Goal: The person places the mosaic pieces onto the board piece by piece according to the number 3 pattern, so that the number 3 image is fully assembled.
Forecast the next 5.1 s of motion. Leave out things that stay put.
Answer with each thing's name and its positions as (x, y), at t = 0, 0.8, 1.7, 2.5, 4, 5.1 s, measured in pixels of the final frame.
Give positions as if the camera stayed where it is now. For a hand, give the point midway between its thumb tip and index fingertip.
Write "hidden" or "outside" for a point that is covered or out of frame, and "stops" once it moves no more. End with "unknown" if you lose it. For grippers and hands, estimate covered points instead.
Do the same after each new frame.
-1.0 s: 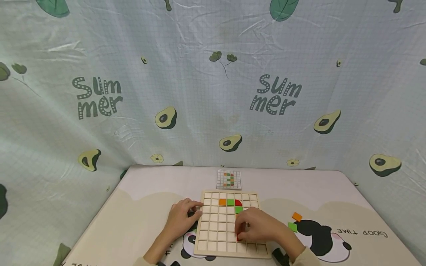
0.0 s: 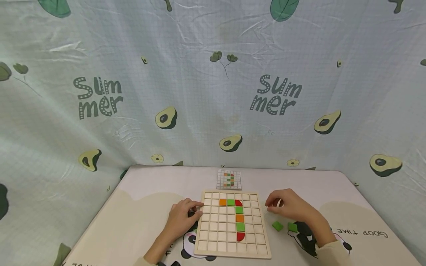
orange square mosaic piece: (297, 217) (297, 217) (296, 216) (296, 217) (268, 206) (241, 218)
right hand: (264, 208) (283, 208) (292, 215) (292, 218) (263, 207) (236, 220)

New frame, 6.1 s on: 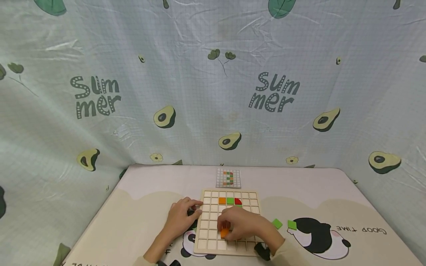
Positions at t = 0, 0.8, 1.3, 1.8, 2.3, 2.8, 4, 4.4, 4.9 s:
right hand: (219, 235) (216, 237) (216, 237) (216, 237) (218, 235) (218, 236) (219, 230) (225, 221) (241, 213)

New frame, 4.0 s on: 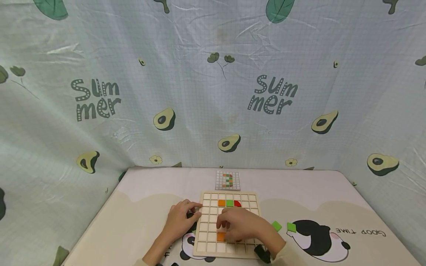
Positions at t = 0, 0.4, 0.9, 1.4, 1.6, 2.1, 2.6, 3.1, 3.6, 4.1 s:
green square mosaic piece: (292, 228) (292, 228) (292, 228) (292, 228) (292, 228) (292, 228) (291, 227) (292, 227) (289, 220) (288, 219)
right hand: (218, 232) (224, 223) (240, 215) (256, 210) (263, 209) (277, 209) (284, 224) (286, 226) (285, 222) (285, 221)

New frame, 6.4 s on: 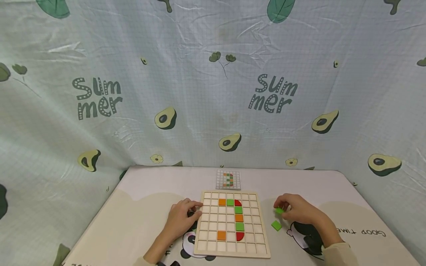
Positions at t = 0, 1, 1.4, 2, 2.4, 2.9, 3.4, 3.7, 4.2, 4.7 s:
green square mosaic piece: (280, 211) (274, 209) (266, 210) (242, 211) (236, 211) (231, 217) stops
right hand: (275, 213) (268, 210) (261, 210) (238, 212) (230, 212) (227, 218) (226, 218) (226, 219) (225, 219) (230, 213)

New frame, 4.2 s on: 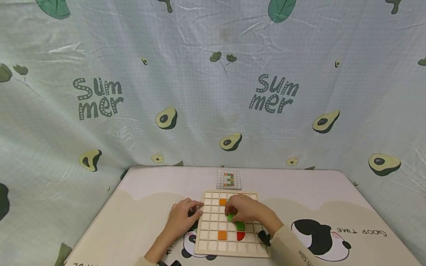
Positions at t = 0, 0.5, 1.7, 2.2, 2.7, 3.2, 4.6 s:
right hand: (226, 219) (231, 213) (269, 221) (271, 225) (270, 226) (270, 226) (267, 220)

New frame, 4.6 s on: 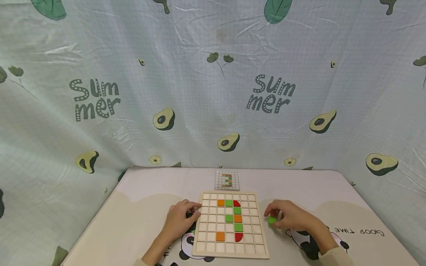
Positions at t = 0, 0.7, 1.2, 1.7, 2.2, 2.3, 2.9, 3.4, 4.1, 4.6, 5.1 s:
green square mosaic piece: (272, 220) (262, 218) (246, 219) (235, 229) (231, 234) stops
right hand: (265, 221) (255, 218) (239, 220) (228, 232) (225, 236) (224, 237) (222, 239) (223, 239) (222, 239) (228, 225) unknown

